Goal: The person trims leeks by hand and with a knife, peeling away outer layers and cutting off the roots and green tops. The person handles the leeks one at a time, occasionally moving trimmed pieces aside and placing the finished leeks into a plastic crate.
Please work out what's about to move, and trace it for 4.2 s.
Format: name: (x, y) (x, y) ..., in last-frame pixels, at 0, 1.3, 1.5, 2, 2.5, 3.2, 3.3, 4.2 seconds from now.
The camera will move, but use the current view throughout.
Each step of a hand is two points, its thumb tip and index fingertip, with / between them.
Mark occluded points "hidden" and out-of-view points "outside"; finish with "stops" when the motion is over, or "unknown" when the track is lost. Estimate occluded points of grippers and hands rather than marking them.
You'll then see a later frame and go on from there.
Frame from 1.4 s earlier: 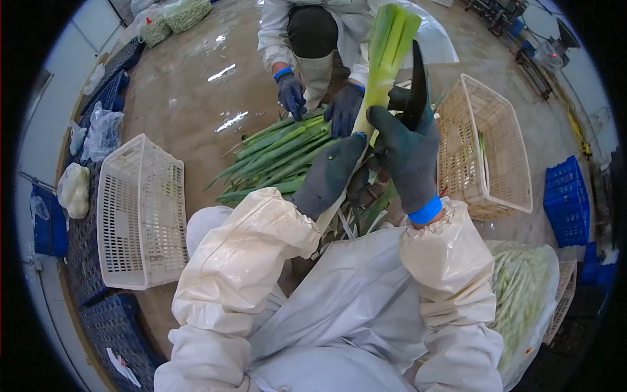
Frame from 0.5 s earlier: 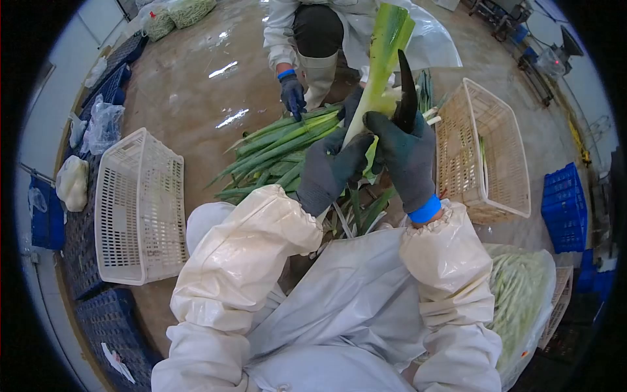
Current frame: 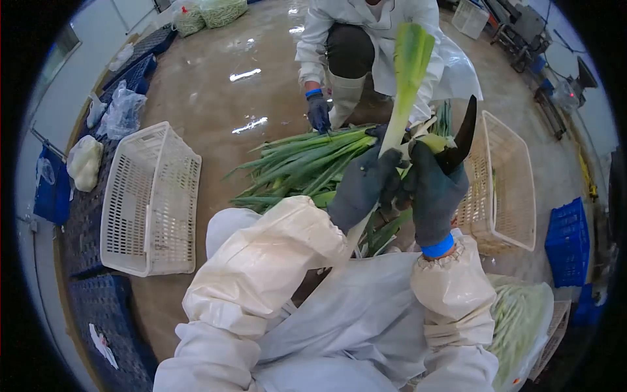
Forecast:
curved black knife: (458, 149) (431, 141) (444, 132) (432, 141) (448, 145) (417, 147) (417, 148) (433, 143)
thick leek with cut top: (390, 149) (386, 159) (398, 168) (389, 169) (379, 167) (376, 164) (373, 165) (385, 181)
left hand: (392, 150)/(400, 161) (363, 151)/(391, 155) (371, 150)/(398, 169) (378, 146)/(384, 205) (365, 138)/(391, 180) (354, 138)/(391, 175) (349, 138)/(390, 177) (397, 160)/(404, 170)
right hand: (423, 145)/(424, 143) (403, 151)/(398, 153) (418, 145)/(413, 140) (407, 151)/(402, 160) (423, 143)/(419, 147) (388, 157)/(388, 159) (390, 154)/(391, 160) (416, 146)/(411, 141)

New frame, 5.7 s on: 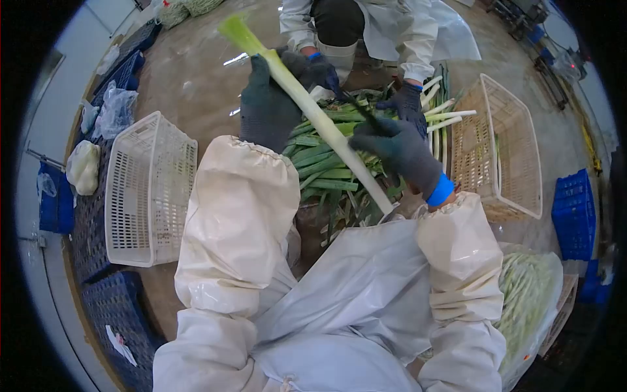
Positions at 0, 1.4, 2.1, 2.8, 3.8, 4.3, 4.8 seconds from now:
curved black knife: (370, 120) (545, 160) (433, 134) (438, 122) (410, 82) (399, 80) (398, 82)
thick leek with cut top: (318, 118) (501, 169) stops
long curved leek with ragged top: hidden (370, 126) (370, 123) (385, 104) (372, 60) (338, 103) (302, 120)
left hand: (251, 59)/(282, 50) (260, 70)/(280, 62) (327, 142)/(320, 127) (311, 84)/(324, 68) (331, 79)/(328, 60) (341, 85)/(351, 83) (271, 65)/(288, 67)
right hand: (355, 138)/(355, 133) (533, 156)/(530, 154) (420, 141)/(415, 148) (421, 133)/(423, 125) (384, 89)/(398, 69) (372, 92)/(373, 92) (353, 113)/(369, 109)

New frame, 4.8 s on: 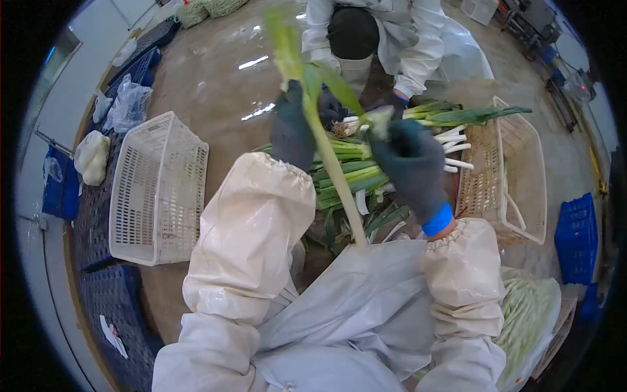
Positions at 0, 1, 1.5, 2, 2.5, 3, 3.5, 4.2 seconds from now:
curved black knife: (418, 111) (415, 116) (450, 126) (478, 143) (507, 154) (472, 135) (370, 133) (391, 121)
long curved leek with ragged top: (321, 142) (366, 147) (343, 121) (262, 98) (259, 113) (276, 122) (316, 120) (341, 116)
peeled outer leek layer: (355, 103) (392, 105) (397, 120) (446, 110) (472, 136) (433, 123) hidden hidden
left hand: (293, 82)/(309, 85) (380, 123)/(374, 111) (321, 78)/(327, 76) (191, 93)/(204, 87) (179, 91)/(192, 93) (209, 82)/(220, 81) (296, 81)/(306, 81) (343, 94)/(348, 96)
right hand: (371, 139)/(388, 136) (391, 117)/(384, 132) (434, 105)/(429, 116) (487, 116)/(478, 119) (519, 143)/(517, 141) (464, 114)/(453, 123) (350, 156)/(355, 133) (361, 147)/(374, 144)

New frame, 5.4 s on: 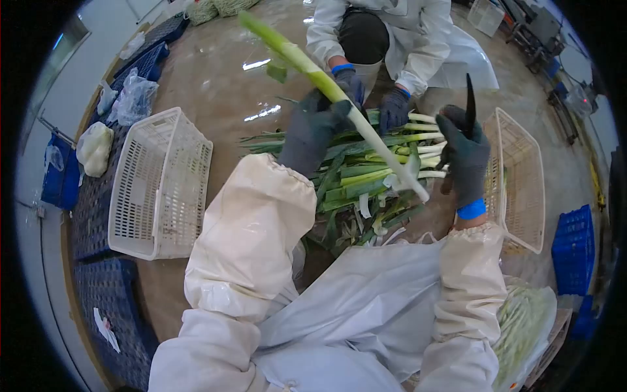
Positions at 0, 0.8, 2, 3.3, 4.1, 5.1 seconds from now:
curved black knife: (469, 122) (432, 123) (461, 126) (437, 128) (445, 121) (436, 114)
long curved leek with ragged top: (345, 106) (388, 155) (383, 145) (391, 157) (382, 159) (370, 134)
left hand: (348, 103)/(346, 92) (405, 161)/(402, 150) (393, 132)/(394, 141) (396, 163)/(402, 137) (385, 127)/(407, 163) (377, 98)/(384, 82)
right hand: (442, 120)/(447, 113) (404, 137)/(412, 128) (434, 117)/(440, 112) (417, 129)/(409, 140) (431, 118)/(424, 120) (433, 138)/(432, 120)

